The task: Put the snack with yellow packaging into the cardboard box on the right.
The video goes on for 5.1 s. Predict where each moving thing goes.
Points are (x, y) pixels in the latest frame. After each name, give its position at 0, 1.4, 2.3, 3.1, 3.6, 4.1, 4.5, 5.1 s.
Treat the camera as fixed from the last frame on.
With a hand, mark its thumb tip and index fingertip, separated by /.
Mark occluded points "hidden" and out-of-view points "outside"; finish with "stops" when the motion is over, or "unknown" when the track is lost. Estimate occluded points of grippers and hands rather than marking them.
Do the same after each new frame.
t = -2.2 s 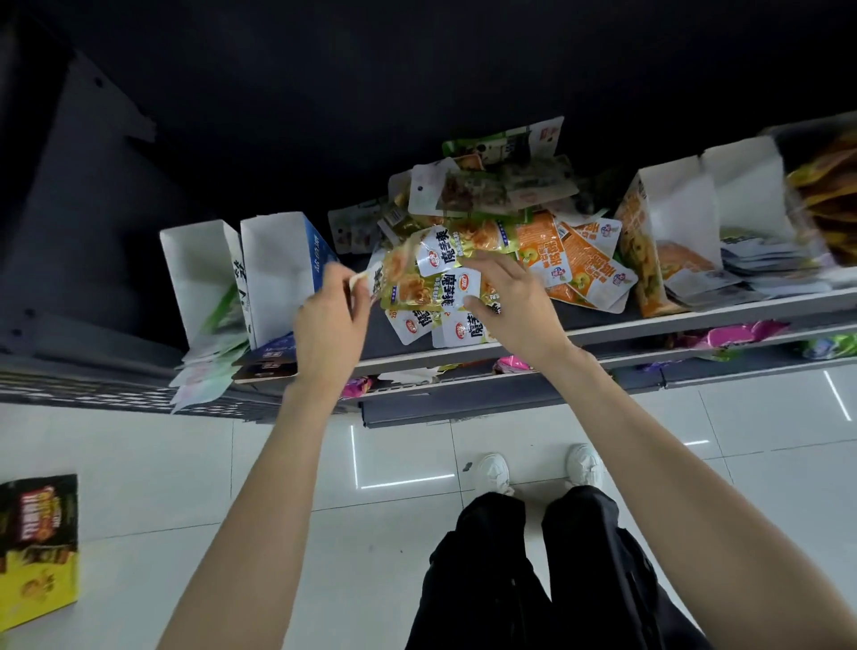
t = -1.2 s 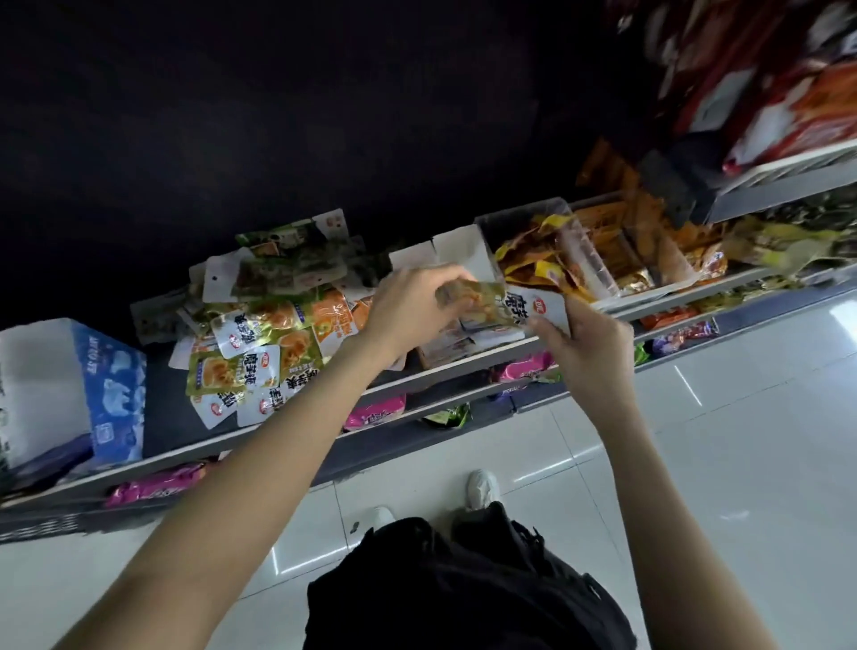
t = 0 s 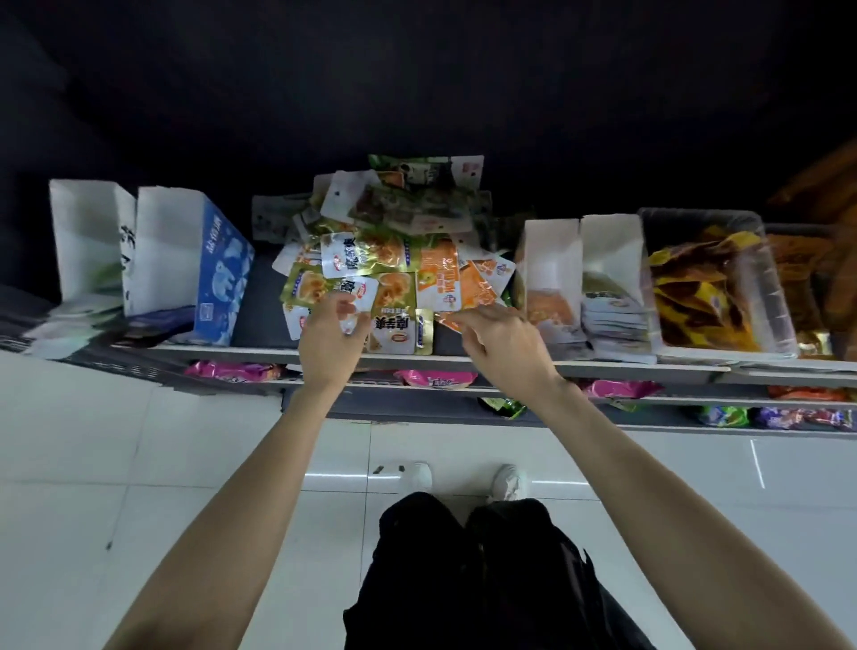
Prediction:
yellow konjac snack packet: (392, 314) (664, 348) (614, 276) hidden hidden hidden hidden hidden
yellow konjac snack packet: (422, 332) (422, 332) (422, 332) (422, 332) (426, 309) (521, 347) (679, 257) (602, 276)
left hand: (367, 311)/(352, 299) (612, 342)/(625, 320) (582, 294)/(591, 256) (339, 328)/(338, 296) (367, 307)/(367, 304) (502, 339)/(508, 317) (531, 294)/(516, 261) (539, 308)/(523, 281)
right hand: (470, 326)/(453, 317) (693, 362)/(699, 364) (629, 310)/(612, 287) (408, 337)/(415, 311) (461, 337)/(469, 317) (545, 345)/(583, 282) (729, 270)/(720, 266) (619, 300)/(609, 285)

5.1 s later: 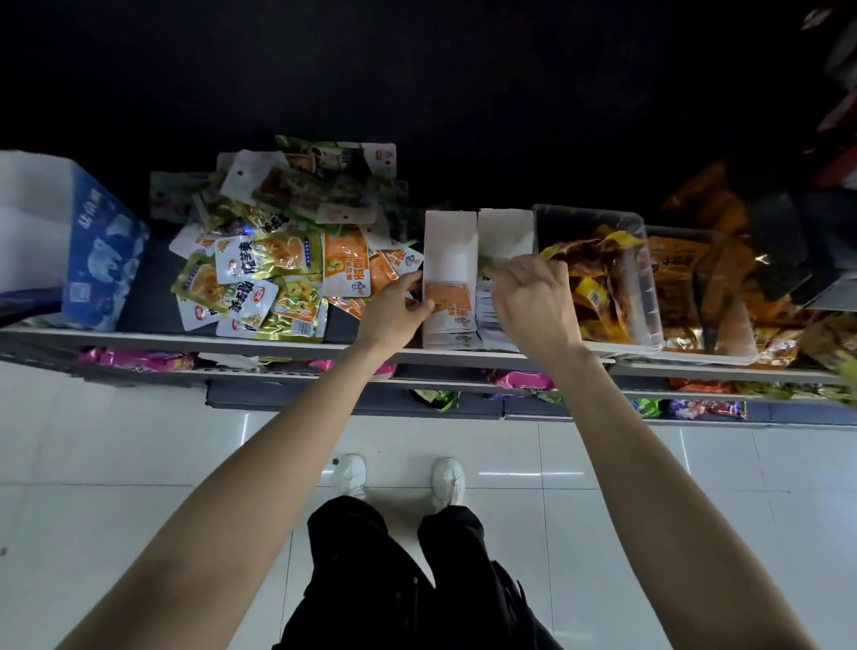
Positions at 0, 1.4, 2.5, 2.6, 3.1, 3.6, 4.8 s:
orange and white snack packet: hidden (361, 279) (447, 304) stops
yellow konjac snack packet: (224, 288) (224, 288) (224, 288) (224, 288) (224, 288) (218, 294) (524, 254)
left hand: (434, 298)/(423, 271) (344, 274)/(351, 245) (389, 283)/(394, 260) (333, 291)/(337, 269) (244, 321)/(221, 282) (205, 300)/(198, 271) (436, 283)/(415, 249)
right hand: (506, 292)/(498, 277) (404, 291)/(385, 270) (458, 310)/(445, 295) (396, 322)/(381, 306) (299, 310)/(286, 282) (291, 306)/(286, 280) (544, 253)/(543, 250)

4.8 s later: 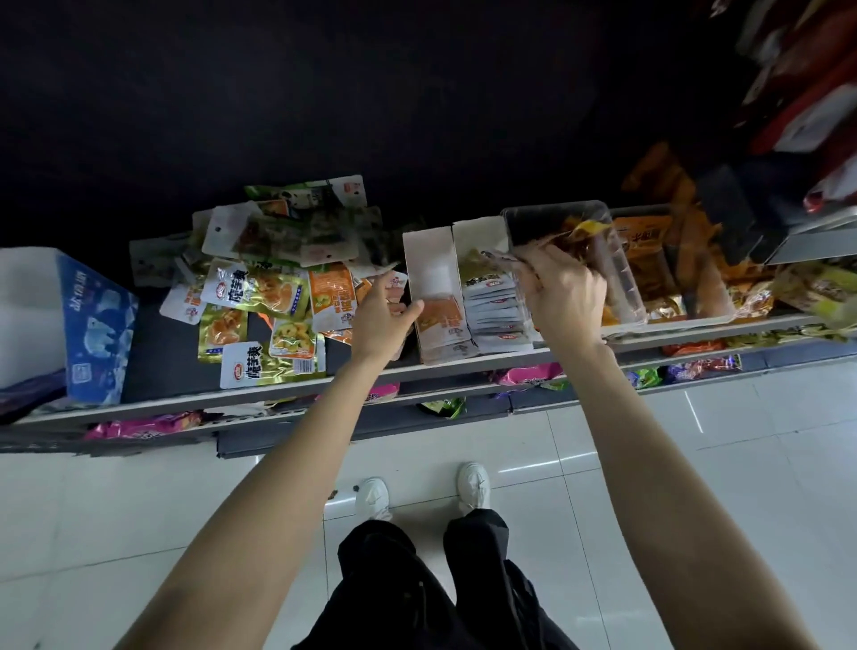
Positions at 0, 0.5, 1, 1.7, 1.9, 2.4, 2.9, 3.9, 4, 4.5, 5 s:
yellow konjac snack packet: (501, 260) (473, 270) hidden hidden hidden hidden hidden hidden hidden hidden hidden
orange and white snack packet: (331, 296) (331, 296) (339, 305) (478, 295) (451, 290) (424, 307) (426, 300) hidden hidden hidden hidden
orange and white snack packet: hidden hidden hidden hidden (340, 304) (340, 304) (349, 305) (383, 335) (397, 328) (421, 289) (425, 298)
left hand: (423, 301)/(397, 272) (382, 303)/(375, 283) (331, 320)/(330, 319) (434, 273)/(436, 270) (426, 278)/(435, 270) (413, 311)/(414, 271) (304, 361)/(294, 335) (368, 343)/(371, 327) (389, 320)/(384, 311) (412, 312)/(413, 279) (321, 342)/(310, 322)
right hand: (519, 257)/(517, 253) (491, 298)/(474, 279) (359, 354)/(344, 312) (501, 302)/(497, 296) (486, 318)/(473, 306) (457, 321)/(430, 313) (371, 343)/(350, 327) (418, 323)/(425, 300) (432, 314)/(430, 303) (456, 313)/(432, 296) (372, 341)/(358, 325)

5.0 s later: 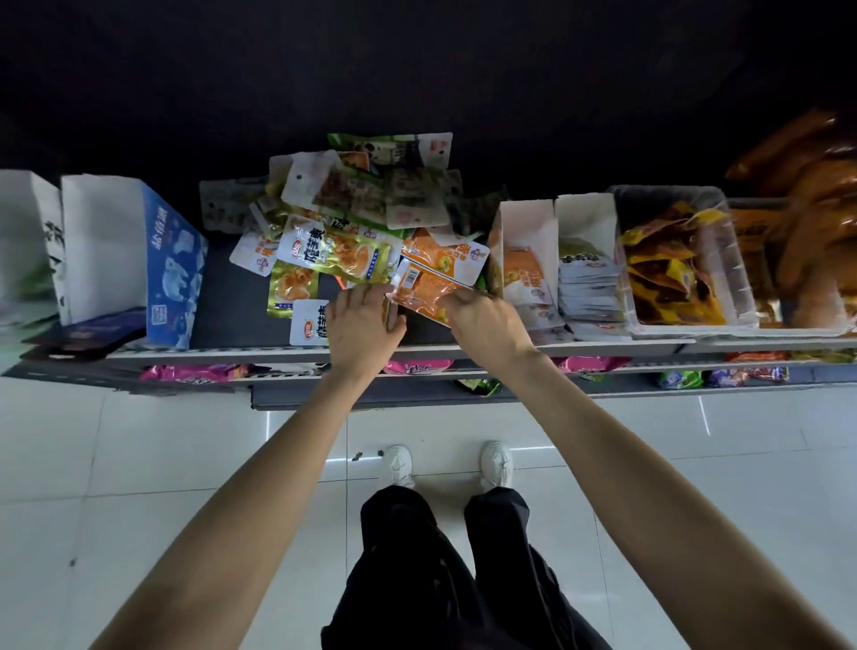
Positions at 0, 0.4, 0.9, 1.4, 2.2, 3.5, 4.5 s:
orange and white snack packet: (427, 291) (417, 282) (493, 339) (568, 281) (525, 254) hidden hidden
orange and white snack packet: (445, 255) (445, 255) (445, 255) (445, 255) (446, 253) (538, 302) (528, 254)
left hand: (402, 309)/(390, 287) (365, 323)/(354, 301) (455, 317)/(450, 287) (535, 277)/(510, 247) (436, 285)/(434, 267) (510, 294)/(515, 283) (471, 250)/(480, 226)
right hand: (460, 314)/(443, 296) (447, 298)/(438, 278) (519, 339)/(513, 318) (603, 296)/(602, 284) (483, 284)/(478, 280) (577, 307)/(585, 285) (534, 289)/(518, 261)

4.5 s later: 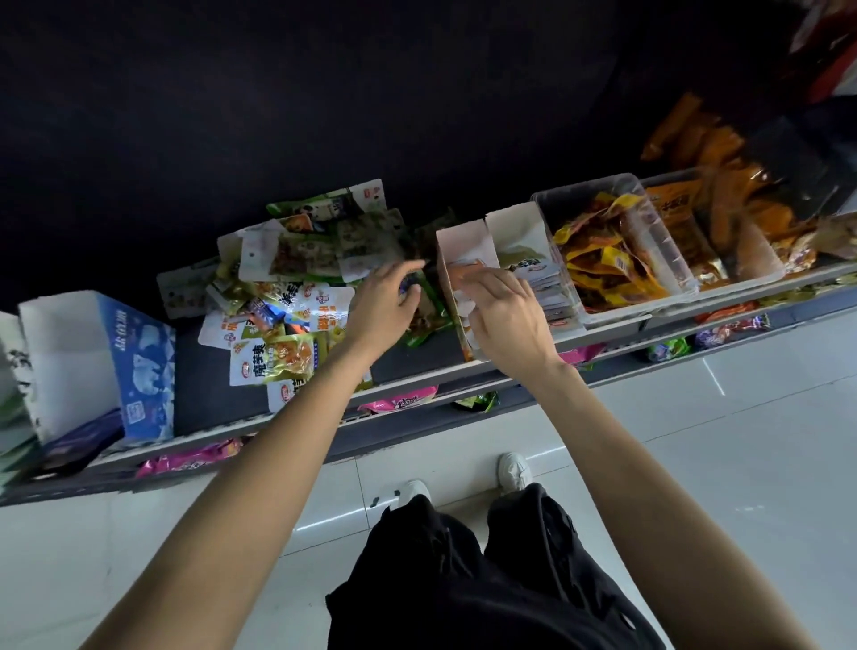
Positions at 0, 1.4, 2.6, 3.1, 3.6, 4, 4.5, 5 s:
orange and white snack packet: (325, 308) (325, 331) (473, 273) hidden hidden hidden hidden hidden
yellow konjac snack packet: (277, 358) (262, 375) (259, 373) (259, 373) (281, 374) (265, 345) (386, 316) (564, 237)
left hand: (416, 283)/(420, 258) (296, 369)/(280, 360) (460, 292)/(442, 267) (334, 340)/(334, 321) (287, 399)/(285, 345) (261, 351)/(254, 342) (372, 305)/(363, 300) (458, 290)/(435, 270)
right hand: (480, 305)/(461, 283) (342, 342)/(350, 286) (493, 276)/(466, 261) (444, 323)/(420, 296) (334, 386)/(337, 388) (327, 373)/(330, 358) (422, 351)/(427, 348) (617, 229)/(599, 228)

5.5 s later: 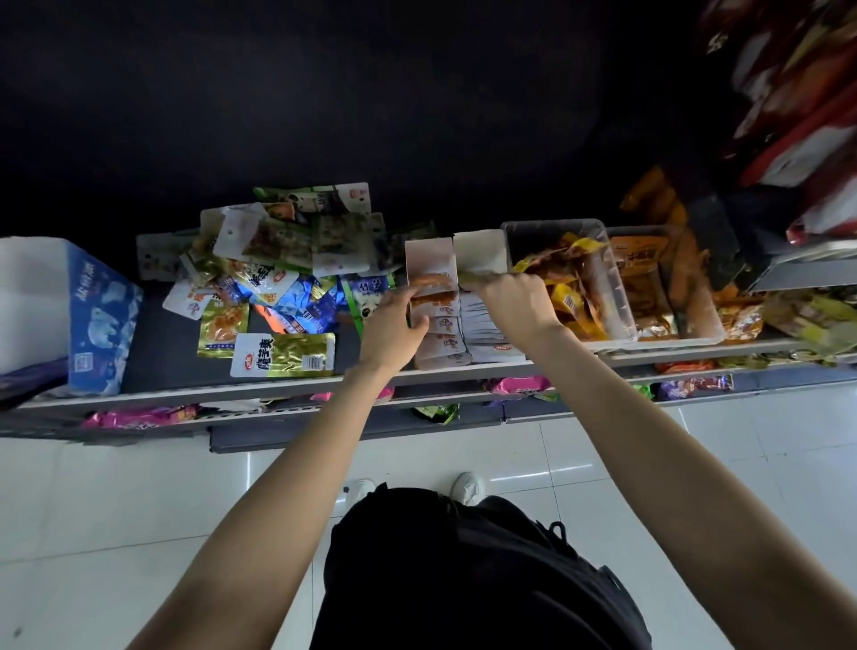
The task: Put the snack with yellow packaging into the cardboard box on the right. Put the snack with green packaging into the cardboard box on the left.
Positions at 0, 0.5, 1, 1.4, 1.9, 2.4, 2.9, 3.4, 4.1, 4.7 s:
yellow konjac snack packet: (283, 355) (283, 355) (286, 352) (346, 332) (525, 284) (485, 271) hidden hidden hidden hidden
green-edged clear snack packet: (343, 244) (343, 244) (343, 244) (343, 244) (343, 244) (343, 244) (343, 244) (343, 244) (302, 325) (294, 340)
left hand: (427, 314)/(420, 282) (278, 341)/(269, 333) (247, 351)/(245, 349) (280, 323)/(284, 307) (468, 259)/(476, 238) (427, 296)/(408, 263) (381, 291)/(381, 280) (221, 346)/(210, 329) (257, 318)/(244, 280) (282, 328)/(286, 317)
right hand: (502, 290)/(481, 283) (360, 347)/(346, 335) (278, 371)/(293, 348) (350, 337)/(359, 324) (559, 298)/(567, 303) (506, 279)/(486, 269) (447, 304)/(429, 293) (328, 325)/(309, 310) (345, 354)/(320, 350) (337, 357)/(334, 337)

